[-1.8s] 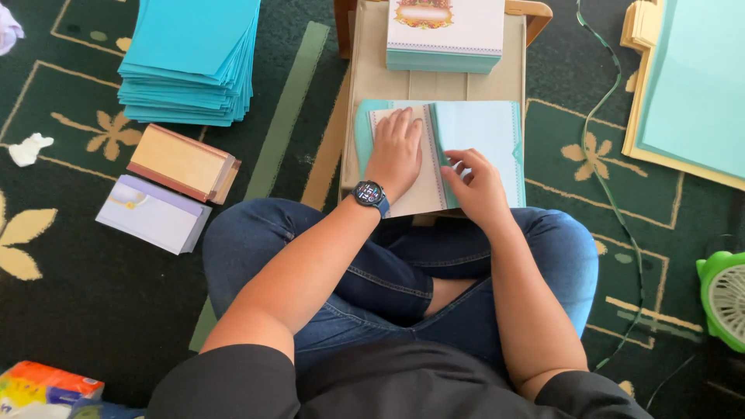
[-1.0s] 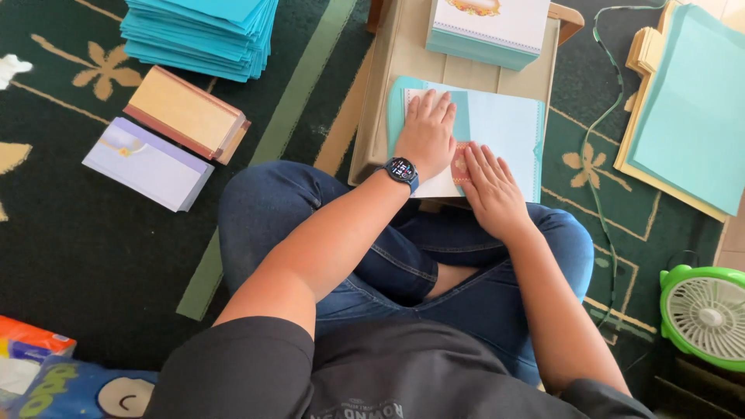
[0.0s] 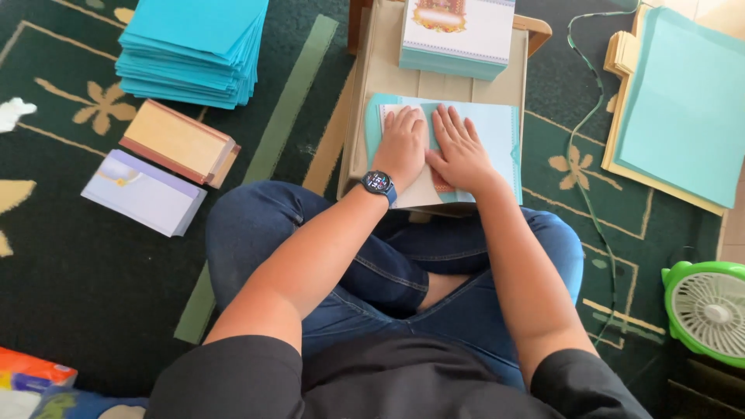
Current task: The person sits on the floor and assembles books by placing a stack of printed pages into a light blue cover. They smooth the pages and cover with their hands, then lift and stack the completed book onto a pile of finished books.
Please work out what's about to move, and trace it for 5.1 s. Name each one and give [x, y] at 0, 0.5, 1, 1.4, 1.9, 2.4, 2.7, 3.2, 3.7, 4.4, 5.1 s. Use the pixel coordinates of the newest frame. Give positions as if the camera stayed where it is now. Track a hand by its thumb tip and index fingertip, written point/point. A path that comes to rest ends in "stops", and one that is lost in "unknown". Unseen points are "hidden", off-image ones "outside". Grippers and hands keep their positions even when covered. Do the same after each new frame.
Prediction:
white and teal ornate folding card: [417, 155] [426, 151] [424, 146] [422, 149] [414, 153] [419, 152] [420, 151] [419, 153] [419, 137] [482, 8] [462, 18]
left hand: [418, 140]/[423, 123] [442, 148]/[451, 153] [448, 139]/[447, 143] [426, 135]/[422, 106] [416, 134]/[413, 99] [414, 131]/[409, 97] [417, 131]/[411, 97] [418, 133]/[409, 101] [422, 174]/[418, 182] [415, 111]/[415, 87] [462, 175]/[463, 140]
right hand: [424, 156]/[434, 115] [500, 150]/[497, 120] [482, 143]/[462, 149] [446, 164]/[446, 147] [440, 173]/[440, 140] [430, 146]/[432, 114] [441, 179]/[441, 146] [439, 171]/[453, 137] [498, 147]/[487, 130] [526, 28]/[524, 27] [512, 135]/[537, 128]

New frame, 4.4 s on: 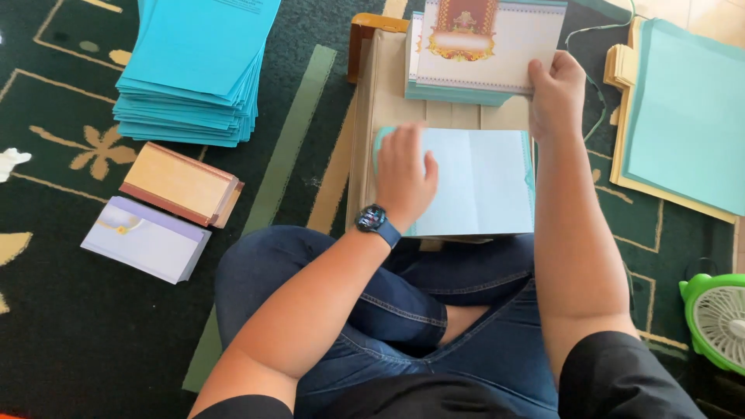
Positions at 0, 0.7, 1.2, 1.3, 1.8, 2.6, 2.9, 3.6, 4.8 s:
white and teal ornate folding card: [489, 44] [466, 53] stops
white and teal ornate folding card: [459, 183] [459, 183] [470, 184] [484, 187] [440, 183] [440, 183] [441, 183] [444, 186] [478, 151]
left hand: [428, 152]/[426, 128] [477, 210]/[475, 175] [481, 207]/[472, 178] [468, 170]/[470, 166] [448, 174]/[443, 142] [443, 171]/[440, 141] [441, 170]/[440, 140] [438, 170]/[440, 140] [432, 145]/[427, 144]
right hand: [535, 63]/[532, 61] [525, 166]/[548, 155] [532, 205]/[536, 184] [559, 212]/[493, 192] [475, 212]/[462, 187] [455, 178]/[457, 147] [460, 198]/[463, 165] [461, 221]/[470, 190] [499, 189]/[508, 170]

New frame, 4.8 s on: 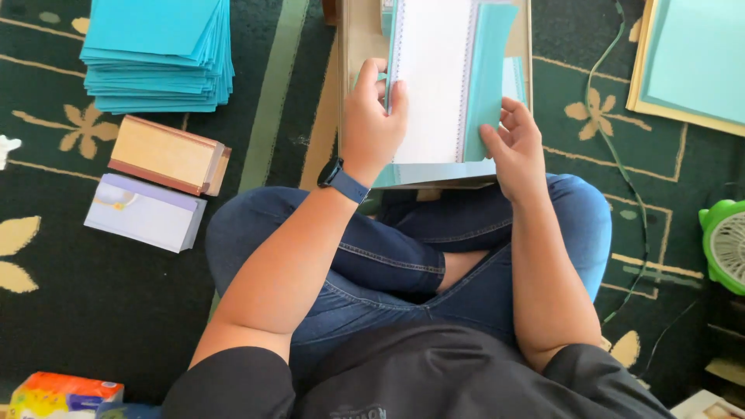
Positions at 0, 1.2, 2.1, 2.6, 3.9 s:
white and teal ornate folding card: [445, 81] [420, 128] [424, 127] [423, 127] [418, 131]
left hand: [400, 82]/[396, 81] [438, 134]/[434, 96] [435, 131]/[434, 94] [429, 122]/[431, 96] [428, 123]/[425, 86]
right hand: [485, 126]/[496, 103] [442, 136]/[440, 100] [446, 147]/[442, 110] [459, 141]/[468, 102] [437, 124]/[436, 91]

